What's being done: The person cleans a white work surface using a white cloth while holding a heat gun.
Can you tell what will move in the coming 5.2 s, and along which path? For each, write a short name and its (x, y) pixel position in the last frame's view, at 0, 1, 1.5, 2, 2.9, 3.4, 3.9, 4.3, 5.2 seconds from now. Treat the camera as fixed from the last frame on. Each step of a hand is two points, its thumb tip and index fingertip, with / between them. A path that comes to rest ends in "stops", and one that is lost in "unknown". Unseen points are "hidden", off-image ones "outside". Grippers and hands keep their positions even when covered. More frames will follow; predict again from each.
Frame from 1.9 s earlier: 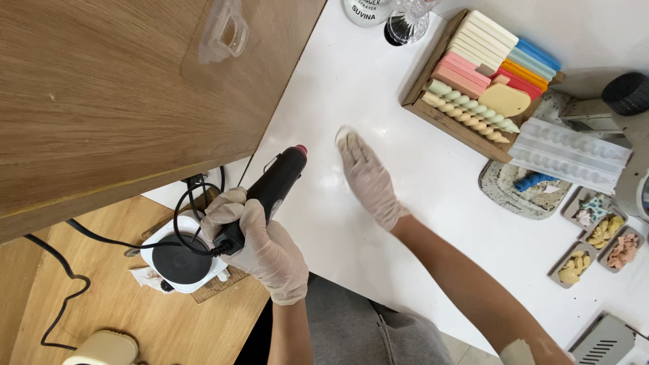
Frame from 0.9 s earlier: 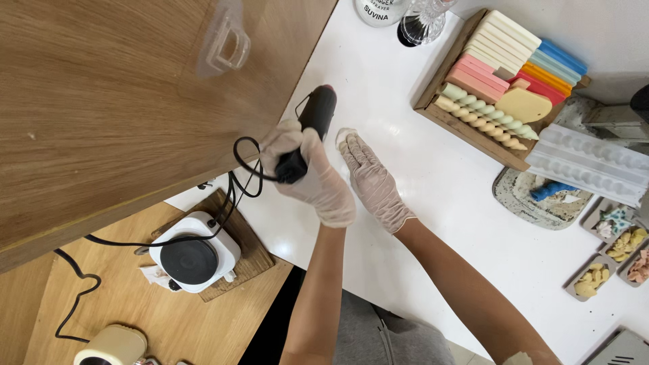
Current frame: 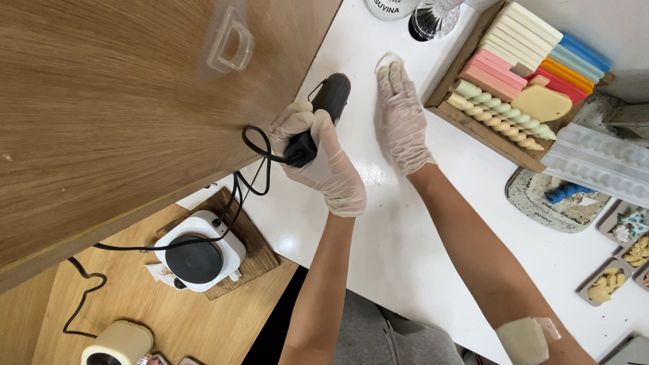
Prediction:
black heat gun with red nozzle: (320, 116) (304, 149) (282, 186) (256, 227) (237, 256) (212, 276) (221, 320) (296, 361) (458, 341)
small white wiping cloth: (387, 64) (334, 58) (317, 87) (338, 68) (362, 58) (351, 114) (325, 280) (412, 288) hidden
left hand: (327, 114)/(314, 121) (310, 172)/(293, 178) (278, 212)/(256, 223) (249, 251)/(227, 263) (224, 281)/(198, 292) (192, 309)/(166, 325) (207, 335)/(182, 354) (298, 352)/outside (307, 327)/(311, 293)
right hand: (388, 102)/(383, 66) (344, 84)/(334, 53) (328, 119)/(314, 90) (349, 100)/(337, 67) (366, 96)/(354, 67) (363, 142)/(343, 125) (337, 284)/(318, 279) (419, 289)/(404, 273) (424, 343)/(449, 325)

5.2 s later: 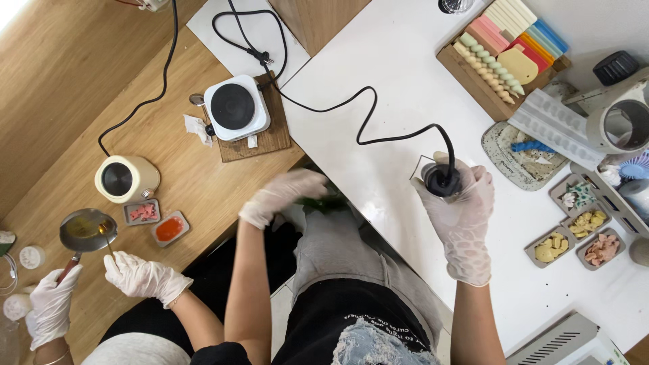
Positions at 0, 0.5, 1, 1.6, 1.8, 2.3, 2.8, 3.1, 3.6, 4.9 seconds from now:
black heat gun with red nozzle: (442, 178) (448, 180) (434, 181) (397, 176) (395, 180) (364, 96) (442, 30) (452, 37) (460, 46) (481, 72)
small white wiping cloth: hidden hidden hidden hidden hidden hidden (468, 252) (466, 257) (488, 262) (512, 298)
white electric hot plate: (235, 107) (238, 111) (259, 77) (270, 68) stops
dark wooden board: (266, 137) (273, 135) (296, 88) (303, 81) stops
crumpled stained white tissue: (197, 129) (193, 130) (234, 128) (248, 120) stops
left hand: (313, 176)/(317, 174) (221, 122)/(213, 141) (265, 106)/(253, 120) (396, 220)/(375, 157) (405, 224)/(391, 171) (378, 94)/(363, 69) (439, 8)/(415, 1) (461, 18)/(439, 6) (472, 27)/(444, 11) (500, 60)/(482, 44)
right hand: (412, 186)/(437, 162) (420, 188)/(447, 165) (407, 187)/(432, 161) (391, 183)/(404, 158) (389, 188)/(399, 157) (388, 198)/(407, 170) (459, 237)/(469, 231) (456, 239)/(466, 236) (496, 257)/(493, 243) (520, 311)/(520, 301)

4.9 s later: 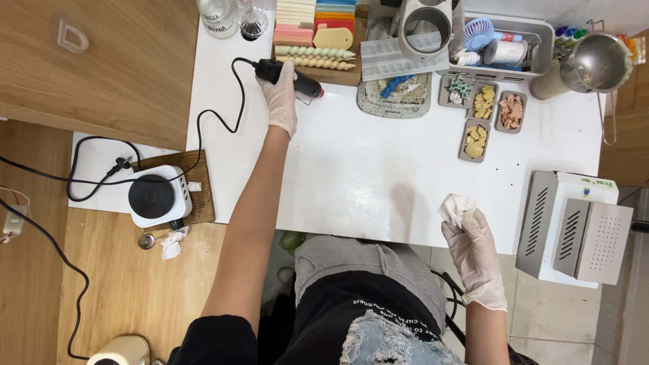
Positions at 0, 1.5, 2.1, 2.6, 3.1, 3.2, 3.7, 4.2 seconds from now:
black heat gun with red nozzle: (290, 79) (283, 106) (224, 156) (211, 164) (206, 174) (206, 176) (193, 194) (187, 204)
small white wiping cloth: (455, 209) (417, 147) (325, 94) (274, 99) (278, 102) (302, 100) (252, 102) (280, 102)
left hand: (290, 64)/(274, 63) (277, 102)/(268, 105) (225, 159)/(213, 159) (214, 168)/(201, 169) (209, 181)/(195, 182) (208, 184)/(195, 185) (201, 193)/(182, 197) (190, 204)/(176, 210)
right hand: (467, 214)/(464, 206) (422, 151)/(422, 150) (334, 107)/(322, 92) (292, 111)/(271, 95) (293, 109)/(276, 98) (312, 105)/(300, 96) (275, 101)/(253, 100) (294, 107)/(280, 98)

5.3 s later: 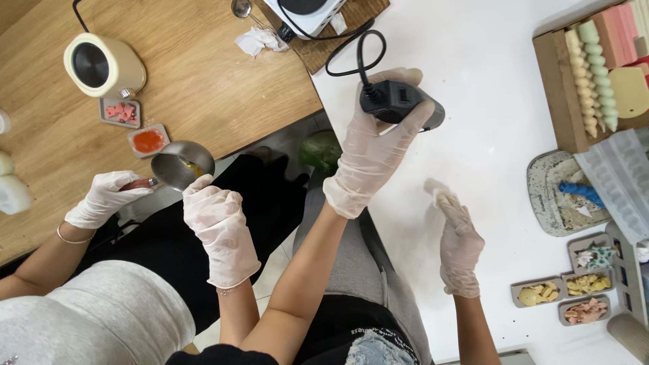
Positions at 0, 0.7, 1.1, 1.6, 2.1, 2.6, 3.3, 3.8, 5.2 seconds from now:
black heat gun with red nozzle: (403, 104) (518, 112) (545, 120) (558, 125) (558, 156) (553, 158) (495, 169) (547, 99) (487, 80)
small white wiping cloth: (438, 192) (499, 251) (499, 251) (496, 254) (486, 266) (483, 262) (482, 252) (497, 236) (509, 192)
left hand: (426, 115)/(407, 78) (552, 140)/(522, 98) (579, 152)/(550, 97) (590, 158)/(564, 105) (591, 187)/(567, 138) (581, 188)/(561, 138) (529, 191)/(521, 154) (569, 102)/(556, 56) (511, 83)/(493, 46)
right hand: (441, 213)/(438, 198) (498, 258)/(506, 249) (502, 261)/(507, 251) (498, 263)/(505, 253) (489, 274)/(495, 265) (486, 271)/(493, 262) (487, 267)/(491, 256) (500, 254)/(503, 242) (511, 205)/(515, 194)

